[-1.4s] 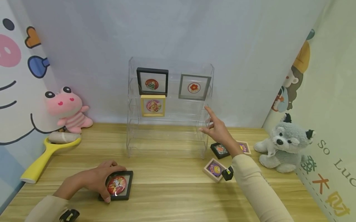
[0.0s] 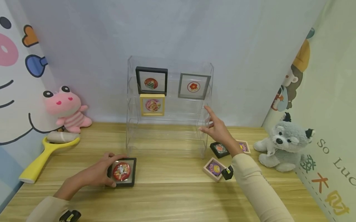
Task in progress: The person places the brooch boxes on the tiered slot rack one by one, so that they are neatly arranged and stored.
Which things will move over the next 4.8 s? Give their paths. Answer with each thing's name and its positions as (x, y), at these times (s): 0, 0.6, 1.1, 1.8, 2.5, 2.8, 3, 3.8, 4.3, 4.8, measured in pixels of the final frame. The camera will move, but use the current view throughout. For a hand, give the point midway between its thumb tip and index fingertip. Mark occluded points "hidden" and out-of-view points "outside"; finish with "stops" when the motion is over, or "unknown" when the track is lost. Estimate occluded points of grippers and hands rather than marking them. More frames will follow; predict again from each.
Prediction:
black frame box with red cartoon brooch: (122, 172) (125, 169) (146, 156) (174, 121) (185, 104) (187, 103) (187, 103) (189, 109) stops
left hand: (124, 167) (126, 161) (144, 149) (169, 116) (181, 100) (182, 98) (182, 98) (183, 100) (183, 102) (161, 107)

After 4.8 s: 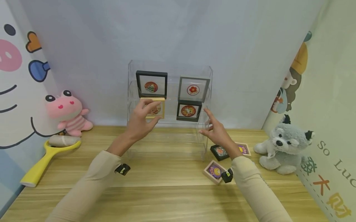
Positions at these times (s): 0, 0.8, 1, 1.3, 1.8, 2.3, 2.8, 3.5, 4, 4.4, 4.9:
left hand: (161, 110) (135, 130) (135, 134) (135, 137) stops
right hand: (198, 119) (198, 119) (198, 119) (200, 119) (208, 126) (210, 153) (209, 165) (210, 169) (211, 170) (211, 168) (210, 166)

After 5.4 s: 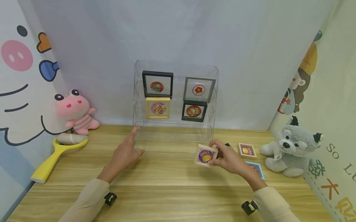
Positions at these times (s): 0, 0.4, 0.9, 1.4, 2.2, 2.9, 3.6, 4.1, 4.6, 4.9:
pale pink box with purple brooch: (206, 156) (192, 139) (176, 127) (164, 129) (156, 130) stops
right hand: (205, 153) (191, 137) (177, 125) (166, 125) (159, 128) (184, 126) (233, 124) (239, 138) (240, 145) (241, 146)

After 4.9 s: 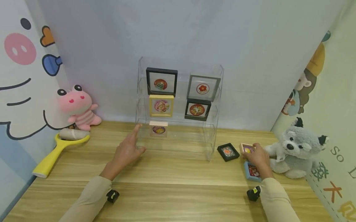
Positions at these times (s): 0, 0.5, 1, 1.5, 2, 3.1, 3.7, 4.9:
pale pink box with purple brooch: (249, 150) (249, 149) (246, 147) (245, 147) (243, 146) (244, 132) (230, 125) (191, 126)
right hand: (243, 146) (244, 145) (243, 144) (241, 146) (242, 144) (243, 131) (229, 124) (192, 123)

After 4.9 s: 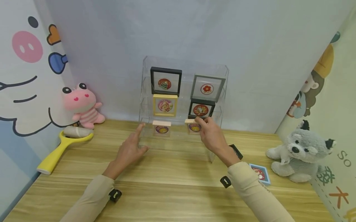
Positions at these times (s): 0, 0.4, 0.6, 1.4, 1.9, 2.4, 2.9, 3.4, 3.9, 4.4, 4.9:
right hand: (195, 123) (196, 125) (196, 125) (198, 127) (207, 120) (225, 123) (228, 139) (226, 147) stops

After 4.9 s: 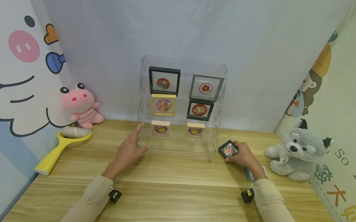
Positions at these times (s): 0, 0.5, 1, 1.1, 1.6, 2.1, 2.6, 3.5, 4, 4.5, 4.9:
small black box with floral brooch: (229, 150) (230, 148) (230, 146) (232, 145) (238, 137) (240, 131) (229, 132) (207, 142) (192, 143) (178, 142) (169, 144)
right hand: (225, 148) (226, 146) (228, 144) (229, 142) (237, 134) (237, 129) (228, 129) (207, 138) (193, 140) (180, 139) (171, 140)

